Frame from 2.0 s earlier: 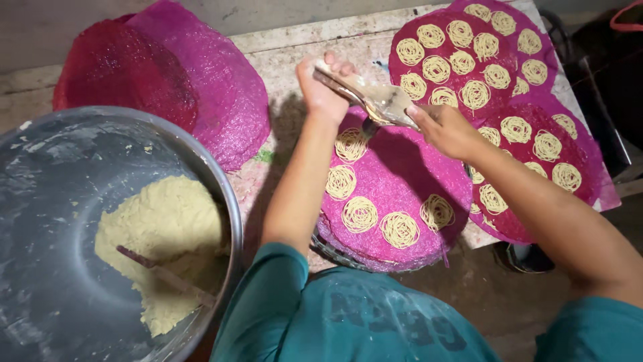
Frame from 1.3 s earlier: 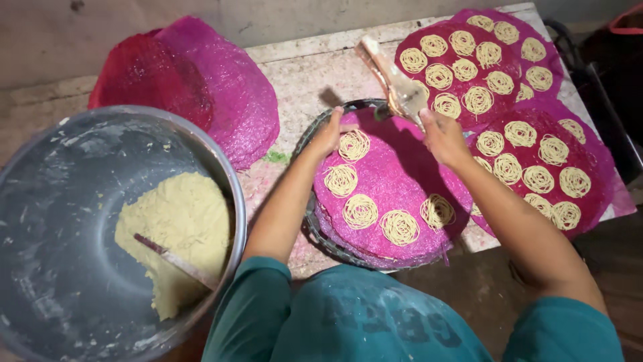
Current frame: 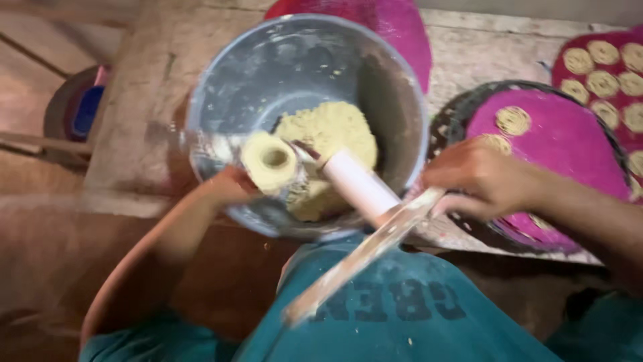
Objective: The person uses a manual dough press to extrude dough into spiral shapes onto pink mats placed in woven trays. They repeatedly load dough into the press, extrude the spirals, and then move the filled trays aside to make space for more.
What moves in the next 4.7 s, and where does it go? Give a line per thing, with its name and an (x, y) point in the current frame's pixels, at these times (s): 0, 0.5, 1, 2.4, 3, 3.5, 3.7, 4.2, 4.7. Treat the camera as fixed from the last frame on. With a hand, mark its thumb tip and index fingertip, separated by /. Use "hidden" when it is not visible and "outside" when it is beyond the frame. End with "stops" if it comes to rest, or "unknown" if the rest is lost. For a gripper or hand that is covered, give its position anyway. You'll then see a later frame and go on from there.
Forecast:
wooden dough press: (327, 191) (263, 95) (258, 98) (295, 111) (284, 119) (283, 112) (256, 102) (280, 115) (231, 54)
long flat dough spatula: (309, 153) (309, 153) (307, 159) (345, 109) (327, 126) (319, 118) (340, 99) (328, 124) (275, 122)
left hand: (273, 202)/(301, 193) (276, 126)/(276, 119) (274, 119)/(253, 89) (299, 154)/(306, 133) (293, 143)/(288, 97) (297, 131)/(291, 86) (267, 120)/(260, 81) (287, 129)/(283, 95) (250, 81)/(230, 39)
right hand: (432, 213)/(426, 191) (334, 174)/(341, 138) (306, 176)/(306, 168) (327, 131)/(320, 123) (295, 136)/(292, 123) (280, 125)/(279, 112) (326, 109)/(325, 101) (302, 137)/(299, 124) (289, 135)/(283, 115)

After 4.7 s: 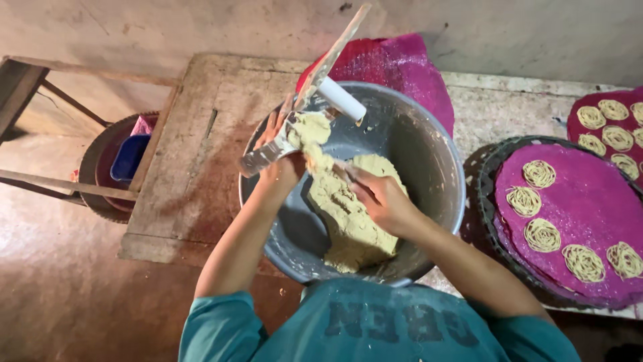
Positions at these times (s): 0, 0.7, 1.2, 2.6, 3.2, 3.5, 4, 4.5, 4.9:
wooden dough press: (304, 116) (292, 105) (544, 213) outside (638, 213) outside outside outside (636, 209)
long flat dough spatula: (342, 173) (359, 201) hidden (401, 206) stops
left hand: (318, 137)/(305, 104) (302, 134)/(299, 122) (484, 237)/(493, 215) (490, 175)/(488, 157) (587, 139)/(597, 148) (584, 136)/(595, 145) (593, 133)/(605, 142) (589, 133)/(602, 141) (559, 178)/(565, 196)
right hand: (353, 184)/(348, 166) (375, 210)/(375, 211) outside/(615, 148) outside outside/(640, 283) outside outside outside outside

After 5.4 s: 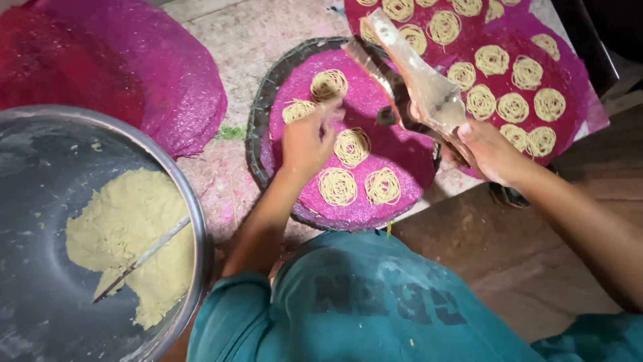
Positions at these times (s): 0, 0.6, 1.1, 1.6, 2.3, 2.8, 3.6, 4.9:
wooden dough press: (424, 99) (424, 126) (428, 125) (434, 123) (461, 106) (390, 83) (367, 71) (430, 18)
left hand: (335, 121)/(338, 93) (351, 51)/(369, 75) (346, 51)/(367, 75) (358, 49)/(378, 72) (387, 103)/(389, 111) (318, 10)/(328, 24) (300, 17)/(305, 35) (367, 96)/(364, 49)
right hand: (456, 125)/(441, 150) (463, 143)/(454, 171) (467, 140)/(469, 175) (473, 140)/(476, 173) (491, 130)/(484, 156) (427, 92)/(425, 128) (403, 75)/(407, 99) (458, 57)/(442, 63)

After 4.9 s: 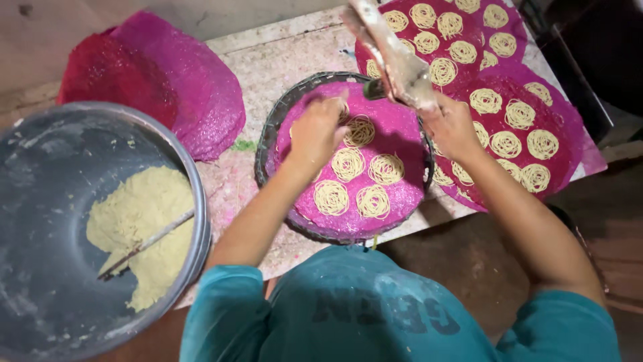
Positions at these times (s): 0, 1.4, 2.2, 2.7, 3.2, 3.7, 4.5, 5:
wooden dough press: (400, 70) (8, 270) outside (32, 233) (57, 222) (48, 227) (41, 241) (14, 236)
long flat dough spatula: (147, 243) (147, 243) (167, 295) (174, 318) (161, 301) (153, 276) (133, 253) (17, 240)
left hand: (347, 131)/(343, 92) (48, 299)/(76, 280) (16, 260)/outside (57, 242)/(42, 229) (78, 236)/(75, 231) (68, 240)/(59, 236) (65, 259)/(32, 231) (35, 258)/(25, 239)
right hand: (421, 102)/(414, 107) (16, 253)/outside (174, 298)/(159, 289) (172, 325)/(184, 324) (156, 314)/(153, 300) (151, 287)/(136, 274) (118, 267)/(137, 262) outside/(29, 230)

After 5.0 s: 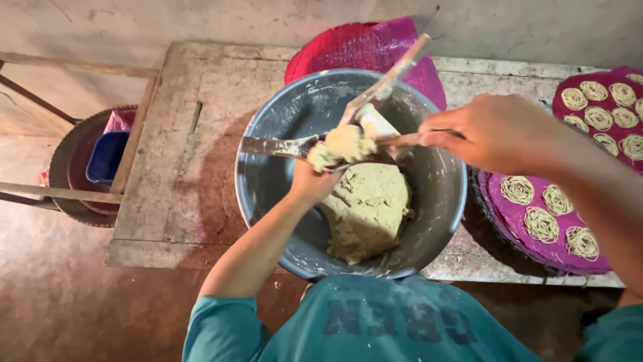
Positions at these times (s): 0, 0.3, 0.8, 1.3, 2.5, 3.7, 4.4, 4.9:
wooden dough press: (347, 136) (343, 150) (349, 153) (347, 152) (309, 122) (336, 142) (313, 127) (444, 163)
long flat dough spatula: (407, 140) (394, 160) (398, 170) (401, 164) (353, 172) (410, 162) (350, 165) (377, 175)
left hand: (353, 160)/(349, 141) (359, 176)/(353, 153) (362, 176)/(363, 151) (364, 170)/(356, 135) (326, 139)/(296, 96) (333, 160)/(334, 142) (315, 138)/(288, 98) (399, 189)/(414, 197)
right hand: (425, 144)/(419, 135) (380, 165)/(378, 155) (380, 175)/(374, 164) (418, 184)/(401, 169) (371, 191)/(365, 170) (405, 174)/(397, 168) (362, 178)/(358, 163) (543, 170)/(511, 120)

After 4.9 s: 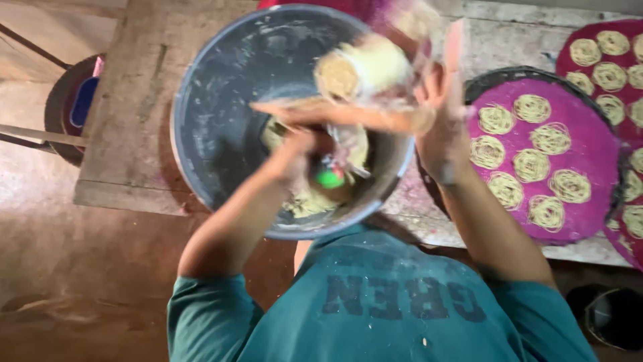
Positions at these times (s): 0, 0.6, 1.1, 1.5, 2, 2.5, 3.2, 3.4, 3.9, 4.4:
wooden dough press: (357, 111) (580, 212) (606, 178) outside outside (573, 167) (527, 164) (542, 170) (546, 169) (540, 165)
long flat dough spatula: (307, 128) (342, 141) stops
woven tray with pink mats: (537, 156) (537, 156) (537, 156) (495, 151) (506, 153) (569, 139) stops
left hand: (321, 142)/(340, 151) (539, 230)/(544, 210) (526, 180)/(532, 136) (434, 186)/(412, 161) (530, 84)/(527, 71) (503, 111)/(526, 95) (451, 110)/(470, 108) (469, 117)/(481, 116) (475, 112)/(486, 115) (472, 145)/(484, 159)
right hand: (442, 114)/(424, 58) outside outside/(613, 186) outside outside/(614, 217) (638, 190)/(581, 224) (573, 193)/(562, 220) (592, 195)/(585, 229) (586, 194)/(585, 228) (595, 190)/(574, 213)

